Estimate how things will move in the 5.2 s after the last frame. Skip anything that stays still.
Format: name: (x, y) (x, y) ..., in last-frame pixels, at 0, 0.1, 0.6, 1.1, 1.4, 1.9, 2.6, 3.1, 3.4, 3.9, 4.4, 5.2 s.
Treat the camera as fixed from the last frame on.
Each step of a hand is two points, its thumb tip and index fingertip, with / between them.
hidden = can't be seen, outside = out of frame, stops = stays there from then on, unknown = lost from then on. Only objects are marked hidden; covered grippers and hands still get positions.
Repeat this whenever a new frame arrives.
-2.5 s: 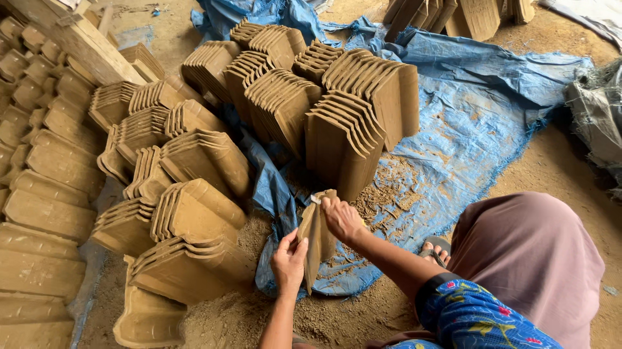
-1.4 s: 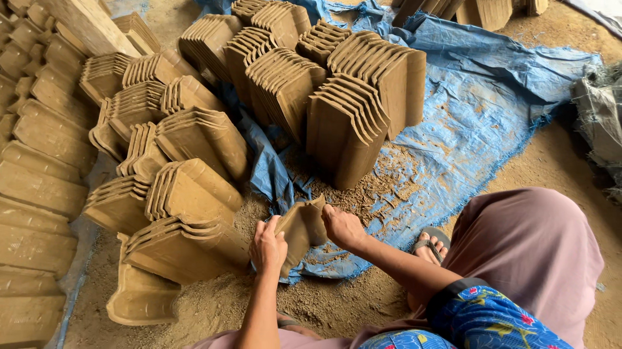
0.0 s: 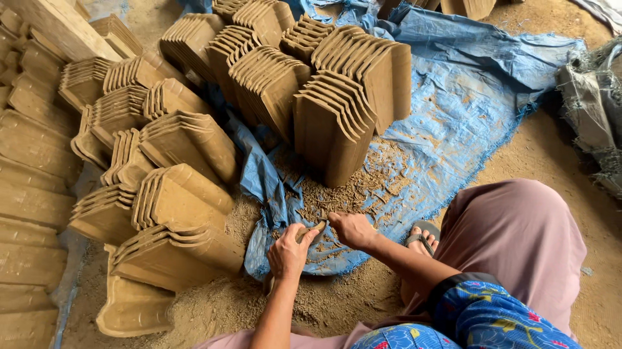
curved clay roof tile: (305, 236) (306, 235) (306, 235) (305, 232) (304, 239) (313, 231) (307, 233) (319, 218) (324, 217) (331, 246) (341, 244) (338, 243)
small trimming knife: (328, 220) (329, 218) (329, 219) (328, 219) (330, 213) (329, 219) (327, 223) (340, 205) (342, 207) (335, 205) (343, 200) (339, 198)
left hand: (318, 231)/(304, 231) (319, 231)/(305, 231) (316, 231)/(303, 230) (314, 230)/(301, 229) (298, 244)/(297, 228) (314, 231)/(309, 217) (305, 239)/(305, 220) (327, 223)/(319, 206) (331, 223)/(325, 206) (333, 215)/(322, 201) (343, 216)/(332, 199) (339, 217)/(326, 199)
right hand: (338, 218)/(333, 223) (340, 215)/(334, 219) (345, 214)/(350, 228) (336, 217)/(334, 226) (338, 217)/(335, 220) (331, 219)/(331, 237) (322, 226)/(321, 235) (341, 205)/(338, 222) (344, 209)/(343, 218) (339, 209)/(343, 191) (346, 203)/(344, 187) (341, 202)/(336, 187)

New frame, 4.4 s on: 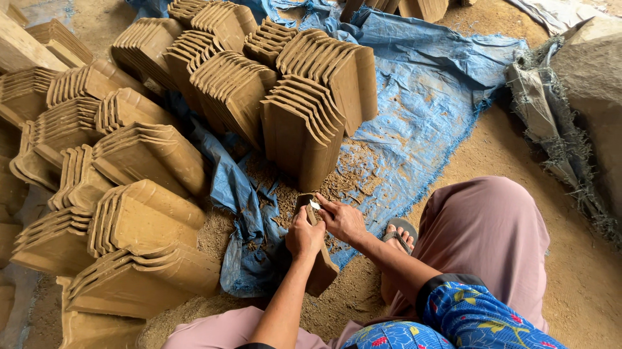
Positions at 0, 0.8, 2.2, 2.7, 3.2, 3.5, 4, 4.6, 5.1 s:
curved clay roof tile: (319, 252) (316, 250) (311, 253) (307, 250) (276, 240) (271, 236) stops
small trimming knife: (318, 207) (313, 206) (312, 204) (327, 205) (338, 207) (323, 214) (289, 228) (317, 230) (321, 231)
left hand: (319, 224)/(306, 206) (315, 224)/(301, 206) (312, 229)/(300, 212) (310, 232)/(298, 213) (263, 229)/(266, 220) (249, 233)/(252, 223) (265, 238)/(238, 234) (257, 243)/(232, 234) (250, 246)/(228, 238)
right hand: (321, 210)/(317, 194) (315, 209)/(309, 194) (317, 208)/(311, 200) (318, 205)/(317, 206) (333, 212)/(332, 214) (320, 219)/(321, 218) (296, 232)/(294, 235) (322, 232)/(320, 237) (325, 223)/(327, 237)

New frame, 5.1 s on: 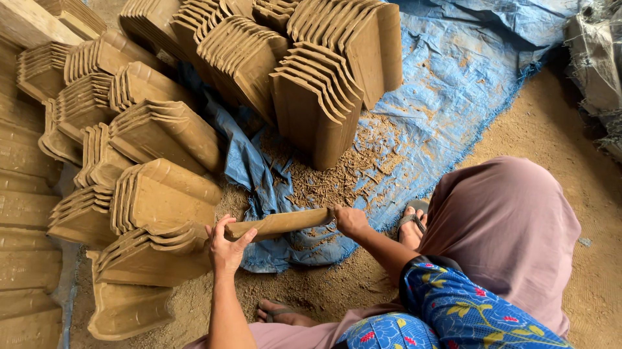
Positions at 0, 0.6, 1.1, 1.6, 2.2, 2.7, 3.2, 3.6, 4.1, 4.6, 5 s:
curved clay roof tile: (276, 226) (268, 230) (279, 228) (275, 225) (278, 223) (278, 223) (271, 226) (283, 227) (283, 251) (289, 246) (297, 225)
small trimming knife: (332, 214) (286, 223) (285, 220) (283, 218) (327, 212) (332, 211) (308, 214) (332, 220) (336, 244) (337, 246) (332, 194)
left hand: (256, 232)/(235, 223) (266, 236)/(240, 222) (262, 235)/(238, 224) (258, 230)/(236, 222) (257, 231)/(235, 223) (255, 231)/(234, 223) (255, 229)/(237, 223) (272, 232)/(249, 218) (233, 241)/(242, 246) (267, 248)/(263, 242) (283, 246)/(281, 236)
right hand: (337, 207)/(338, 221) (288, 225)/(292, 224) (356, 225)/(360, 229) (289, 225)/(289, 224) (334, 212)/(331, 220) (341, 207)/(332, 222) (315, 211)/(314, 213) (333, 220)/(339, 223) (334, 242)/(335, 246) (336, 242)/(335, 251) (333, 195)/(331, 204)

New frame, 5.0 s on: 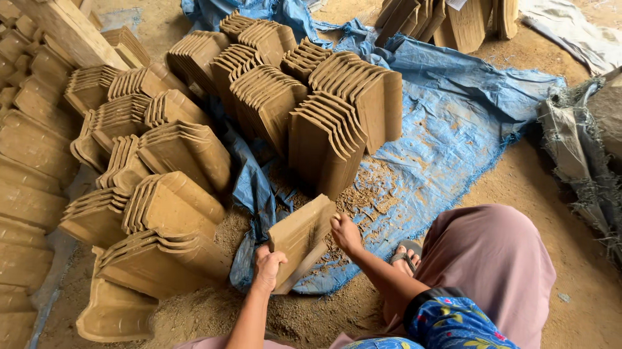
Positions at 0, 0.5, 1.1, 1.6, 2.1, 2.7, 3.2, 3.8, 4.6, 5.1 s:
curved clay roof tile: (300, 242) (304, 245) (308, 244) (315, 238) (306, 248) (310, 246) (305, 247) (312, 241) stops
small trimming knife: (335, 219) (299, 239) (356, 214) (290, 240) (316, 232) (356, 214) (318, 230) (291, 249) (302, 237) (302, 237)
left hand: (286, 260)/(284, 252) (295, 263)/(294, 255) (288, 268)/(289, 254) (289, 267)/(294, 252) (287, 268)/(290, 258) (288, 270)/(291, 256) (295, 271)/(293, 267) (293, 258)/(299, 262) (291, 270)/(295, 261) (291, 266)/(294, 259)
right hand: (336, 220)/(333, 227) (311, 242)/(306, 242) (360, 221)/(359, 222) (301, 252)/(299, 245) (325, 233)/(322, 232) (356, 214)/(356, 226) (317, 228)/(315, 245) (291, 248)/(290, 266) (301, 237)/(309, 255) (302, 236)/(308, 255)

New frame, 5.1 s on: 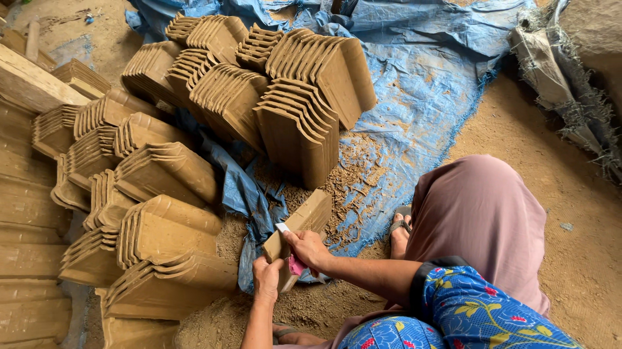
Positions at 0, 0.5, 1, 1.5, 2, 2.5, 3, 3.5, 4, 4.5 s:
curved clay roof tile: (297, 233) (297, 233) (290, 243) (286, 246) (282, 249) stops
small trimming knife: (286, 232) (279, 235) (296, 219) (318, 205) (316, 208) (318, 211) (321, 210) (326, 206) (331, 208) (330, 213)
left hand: (284, 262)/(286, 254) (283, 249)/(281, 251) (273, 252)/(270, 253) (256, 249)/(257, 252) (245, 251)/(245, 254) (244, 252)/(244, 257) (248, 252)/(249, 258) (245, 250)/(247, 261) (244, 252)/(244, 262) (238, 254)/(238, 270)
right hand: (285, 231)/(296, 248) (277, 236)/(287, 252) (304, 225)/(306, 223) (329, 206)/(329, 210) (322, 202)/(320, 221) (326, 215)/(324, 221) (324, 206)/(324, 222) (331, 198)/(332, 218) (342, 209)/(337, 215) (326, 227)/(324, 206)

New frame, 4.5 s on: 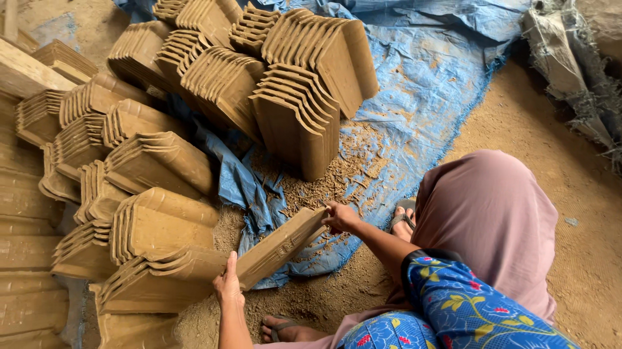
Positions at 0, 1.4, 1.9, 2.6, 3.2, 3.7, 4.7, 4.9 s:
curved clay roof tile: (280, 247) (290, 221) (286, 228) (288, 232) (294, 225) (292, 224) (285, 236) (285, 238)
small trimming knife: (328, 208) (284, 228) (285, 226) (286, 190) (296, 175) (303, 176) (280, 219) (283, 199)
left hand: (234, 253)/(234, 269) (282, 240)/(275, 228) (280, 242)/(276, 229) (284, 239)/(275, 226) (291, 236)/(284, 224) (287, 238)/(281, 226) (276, 238)/(268, 228) (277, 239)/(269, 230)
right hand: (325, 222)/(322, 201) (300, 233)/(298, 235) (305, 228)/(295, 227) (298, 191)/(303, 195) (307, 179)/(309, 187) (315, 179)/(316, 190) (286, 218)/(295, 218) (290, 197)/(299, 200)

